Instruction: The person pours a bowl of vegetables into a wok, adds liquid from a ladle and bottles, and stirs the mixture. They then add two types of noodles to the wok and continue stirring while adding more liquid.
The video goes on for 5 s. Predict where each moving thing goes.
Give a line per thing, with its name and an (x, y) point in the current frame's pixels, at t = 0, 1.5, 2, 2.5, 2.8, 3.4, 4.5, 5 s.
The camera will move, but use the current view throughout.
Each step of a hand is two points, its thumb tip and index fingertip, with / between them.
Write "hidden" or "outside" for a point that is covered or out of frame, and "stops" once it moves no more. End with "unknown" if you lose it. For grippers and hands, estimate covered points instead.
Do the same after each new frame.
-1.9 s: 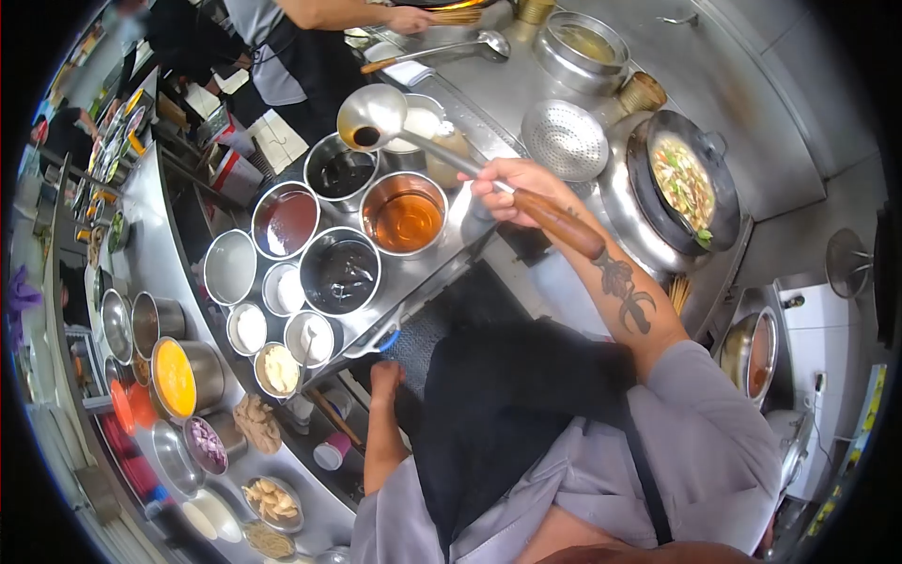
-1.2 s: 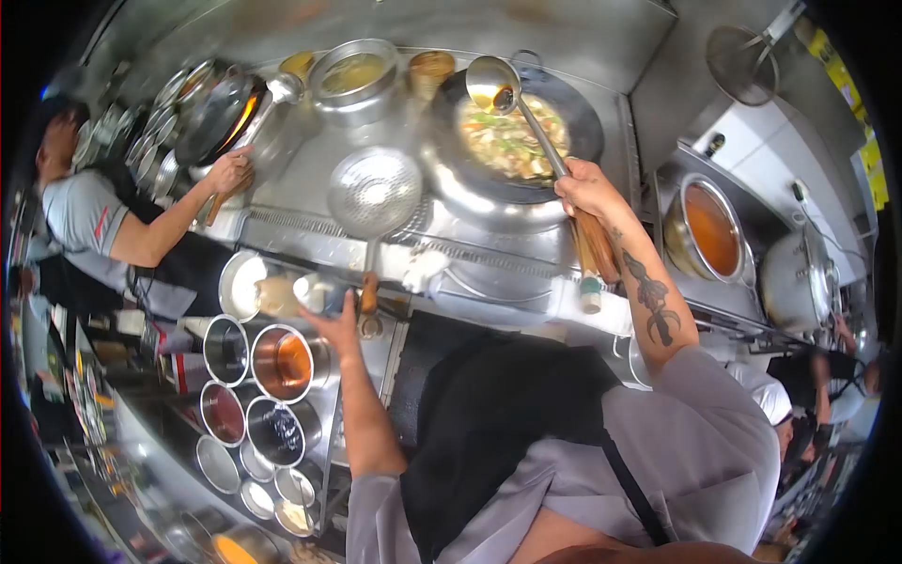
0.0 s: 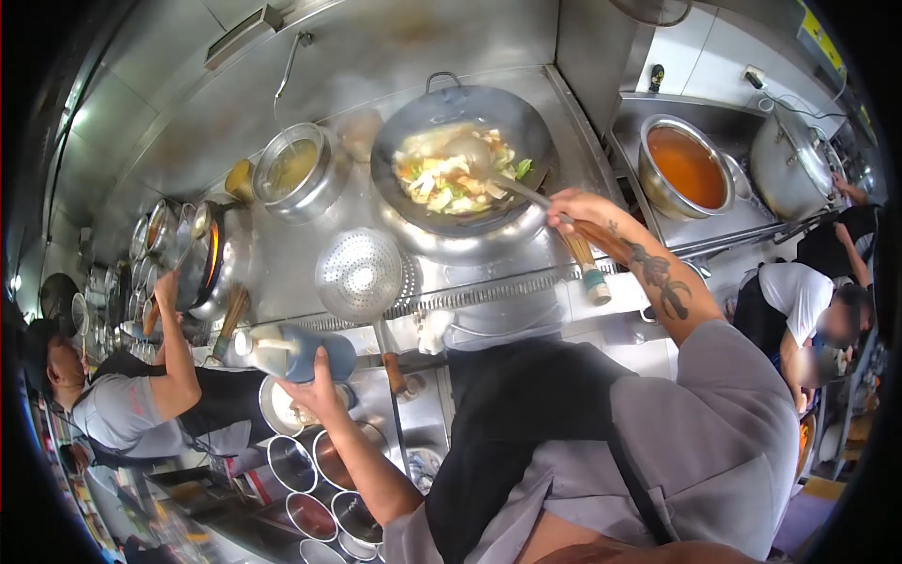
steel ladle with wooden handle: (519, 189) (527, 174) (520, 178) (510, 179) (495, 191) (495, 180) (506, 186) (503, 224)
dark blue sauce bottle: (304, 355) (405, 185) (411, 181) (401, 190) (348, 253) (322, 399) (357, 391) (357, 391)
translucent beige sauce jug with white cap: (316, 406) (316, 406) (316, 406) (316, 406) (316, 406) (316, 406) (314, 405) (295, 411)
left hand: (318, 351)/(276, 349) (402, 217)/(381, 183) (403, 214)/(385, 179) (406, 218)/(378, 187) (376, 260)/(332, 248) (343, 391)/(306, 401) (327, 401)/(305, 419) (304, 400)/(276, 418)
right hand: (553, 213)/(555, 218) (560, 223)/(557, 219) (553, 224)/(552, 224) (540, 223)/(538, 222) (542, 230)/(530, 212) (543, 217)/(530, 190) (547, 228)/(539, 202) (557, 274)/(544, 248)

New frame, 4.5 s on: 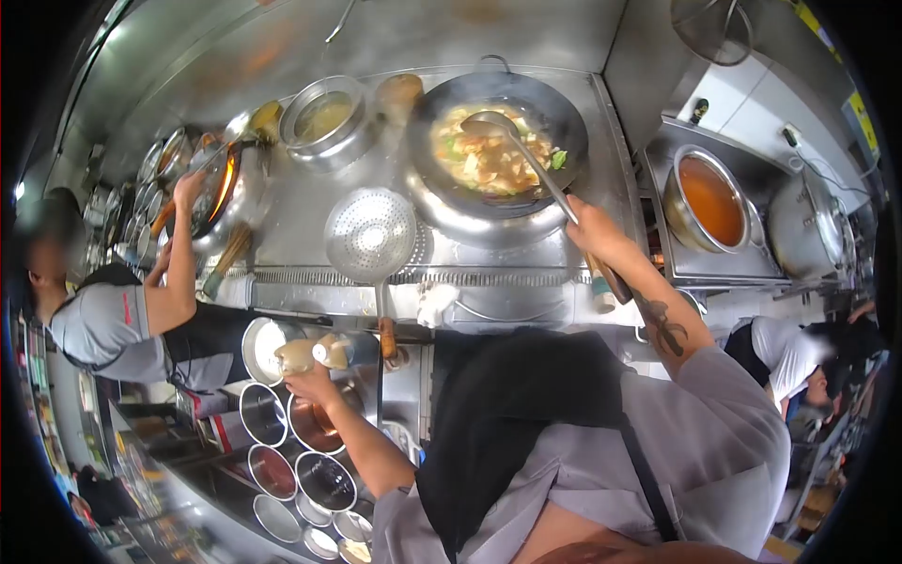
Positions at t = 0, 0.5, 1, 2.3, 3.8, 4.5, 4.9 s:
steel ladle with wooden handle: (541, 175) (534, 210) (607, 218) (600, 218) (575, 172) (554, 175) (547, 180)
translucent beige sauce jug with white cap: (299, 357) (280, 359) (253, 323) (411, 156) (415, 159) (282, 249) (245, 322)
left hand: (313, 355)/(287, 369) (293, 348)/(258, 362) (274, 315)/(230, 317) (445, 177)/(414, 143) (440, 160)/(438, 132) (298, 241)/(258, 237) (249, 326)/(215, 330)
right hand: (572, 224)/(570, 198) (577, 269)/(569, 242) (665, 279)/(654, 246) (647, 278)/(636, 247) (593, 210)/(590, 208) (567, 208)/(567, 208) (577, 211)/(571, 210)

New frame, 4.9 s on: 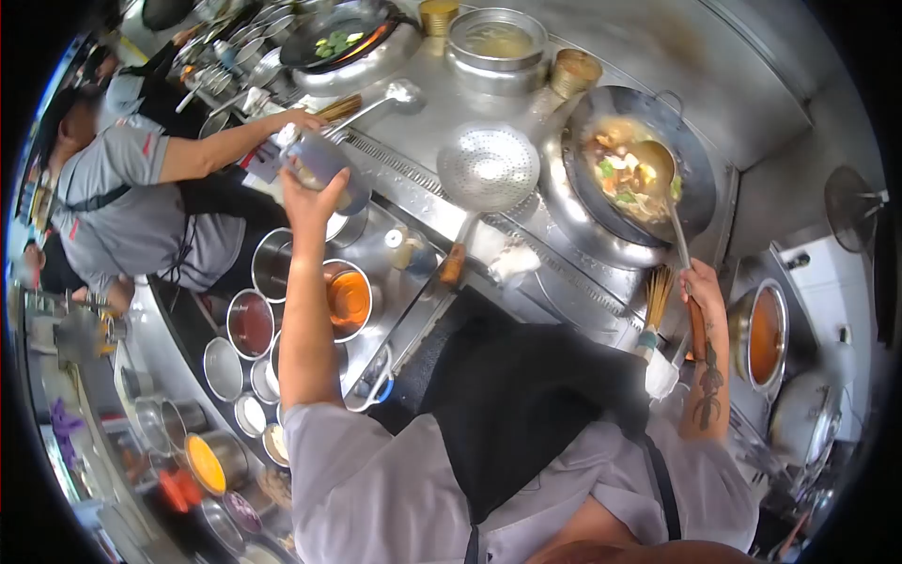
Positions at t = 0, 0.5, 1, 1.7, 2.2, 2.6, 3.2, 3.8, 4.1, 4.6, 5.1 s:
steel ladle with wooden handle: (676, 228) (678, 219) (677, 220) hidden hidden hidden hidden hidden hidden (690, 231) (731, 201)
translucent beige sauce jug with white cap: (324, 169) (352, 218) (355, 242) (356, 233) stops
block of dried white noodles: hidden hidden hidden outside outside outside outside outside outside (442, 353) (645, 168)
left hand: (346, 172)/(302, 155) (369, 226)/(330, 202) (369, 258)/(337, 240) outside outside outside outside outside outside (378, 427)/(375, 389) (598, 152)/(600, 147)
right hand: (684, 269)/(678, 265) (674, 246)/(671, 244) (674, 243)/(678, 232) (637, 185)/(636, 169) (498, 290)/(486, 259) (467, 326)/(454, 295) (479, 319)/(463, 290) (503, 282)/(486, 256) (592, 263)/(590, 230) (678, 279)/(691, 249) (721, 266)/(732, 250)

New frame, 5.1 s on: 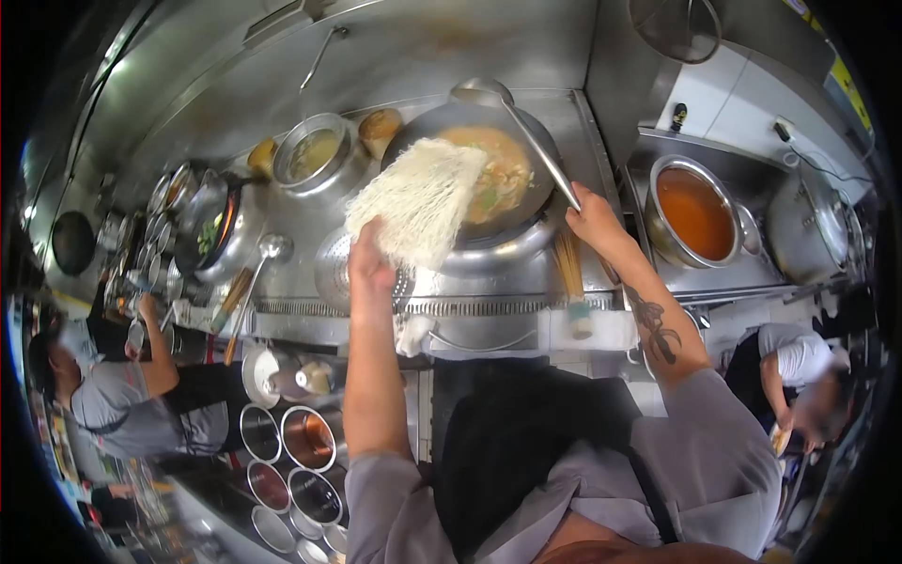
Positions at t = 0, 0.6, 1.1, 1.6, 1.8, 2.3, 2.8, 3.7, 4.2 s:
steel ladle with wooden handle: (536, 144) (522, 167) (514, 196) (508, 196) (502, 188) (494, 151) (502, 161) (500, 201) (500, 182)
block of dried white noodles: (419, 200) (453, 179) (446, 195) stops
left hand: (374, 221)/(382, 211) (417, 182)/(408, 191) (398, 235)/(368, 223) (415, 299)/(406, 288) (403, 314)/(393, 302) (385, 326)/(371, 311) (390, 329)/(373, 310) (388, 336)/(371, 317) (377, 346)/(360, 328)
right hand: (572, 207)/(574, 182) (560, 232)/(563, 199) (553, 248)/(546, 218) (551, 244)/(541, 215) (544, 231)/(535, 202) (538, 201)/(529, 175) (539, 205)/(531, 175) (542, 253)/(537, 221) (537, 230)/(532, 202)

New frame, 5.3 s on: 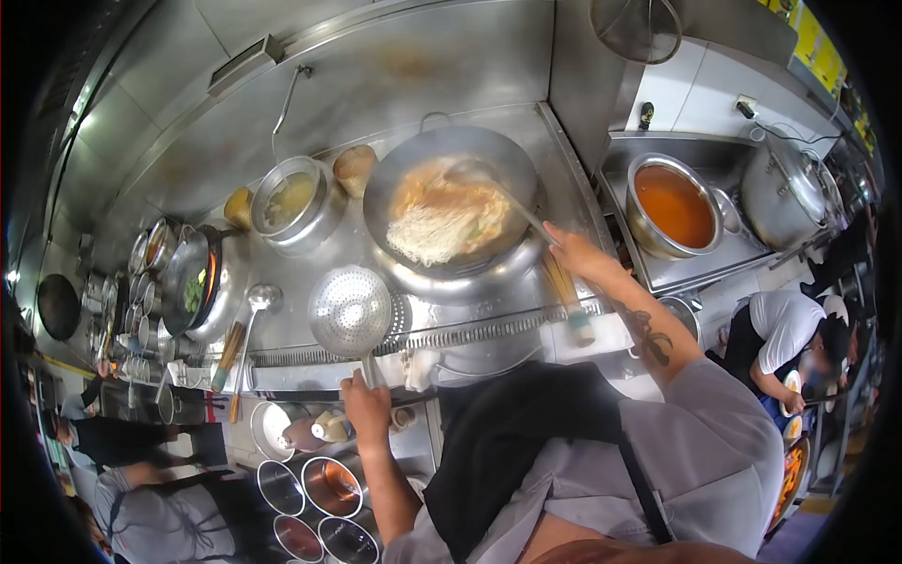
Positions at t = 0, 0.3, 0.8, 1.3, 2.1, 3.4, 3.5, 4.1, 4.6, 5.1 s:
steel ladle with wooden handle: (521, 210) (490, 183) (488, 176) (499, 212) (509, 237) (521, 234) (530, 234) (544, 185) (519, 214) (482, 204)
block of dried white noodles: (435, 227) (435, 227) (435, 227) (435, 227) (435, 227) (450, 199) (456, 192) (450, 176) (437, 203) (432, 208)
left hand: (382, 388)/(358, 372) (393, 378)/(371, 359) (386, 393)/(368, 377) (402, 376)/(381, 358) (403, 354)/(388, 332) (425, 180)/(434, 171) (435, 165)/(445, 157) (496, 226)/(491, 215) (493, 263)/(485, 266) (492, 263)/(485, 265)
right hand: (555, 243)/(550, 218) (520, 218)/(516, 195) (518, 219)/(516, 197) (534, 251)/(529, 225) (541, 271)/(536, 246) (550, 270)/(539, 254) (556, 268)/(545, 253) (572, 234)/(572, 203) (569, 259)/(552, 228) (523, 233)/(508, 210)

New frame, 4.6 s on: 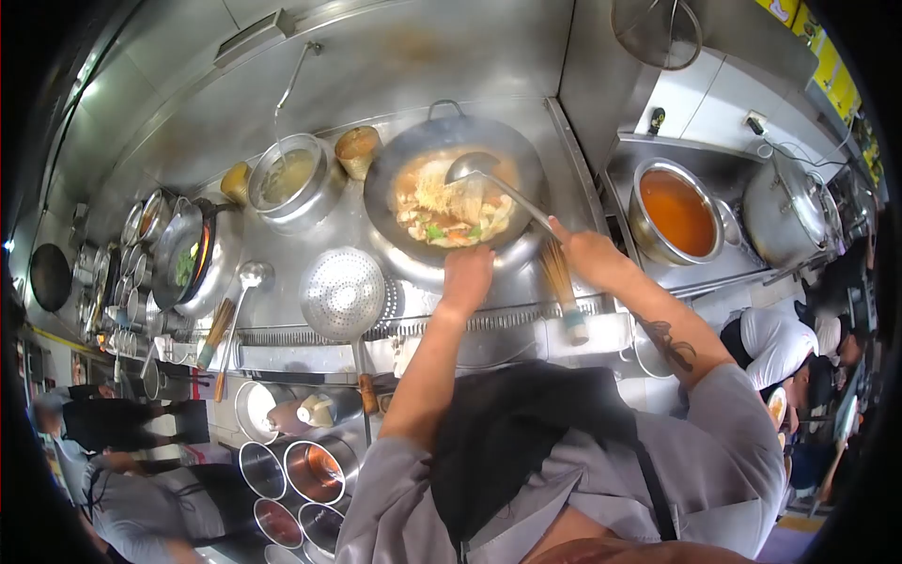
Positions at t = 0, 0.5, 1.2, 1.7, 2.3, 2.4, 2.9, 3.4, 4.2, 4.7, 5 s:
steel ladle with wooden handle: (524, 206) (486, 194) (498, 216) (467, 224) (501, 257) (504, 253) (563, 253) (524, 226) (507, 206) (504, 199) (529, 216)
block of dried white noodles: (441, 189) (435, 194) (442, 199) (452, 180) (452, 180) (452, 180) (452, 180) (437, 189) (432, 198) (437, 193) (462, 192)
left hand: (494, 253)/(486, 256) (492, 253)/(485, 256) (492, 263)/(485, 247) (452, 314)/(437, 293) (405, 348)/(382, 332) (408, 342)/(387, 326) (430, 314)/(412, 292) (487, 258)/(477, 262) stops
right hand: (572, 256)/(556, 224) (526, 226)/(512, 202) (537, 258)/(530, 227) (526, 260)/(506, 235) (560, 306)/(548, 276) (558, 301)/(546, 271) (624, 302)/(609, 270) (564, 269)/(557, 240) (546, 252)/(538, 224) (538, 244)/(532, 217) (565, 266)/(561, 236)

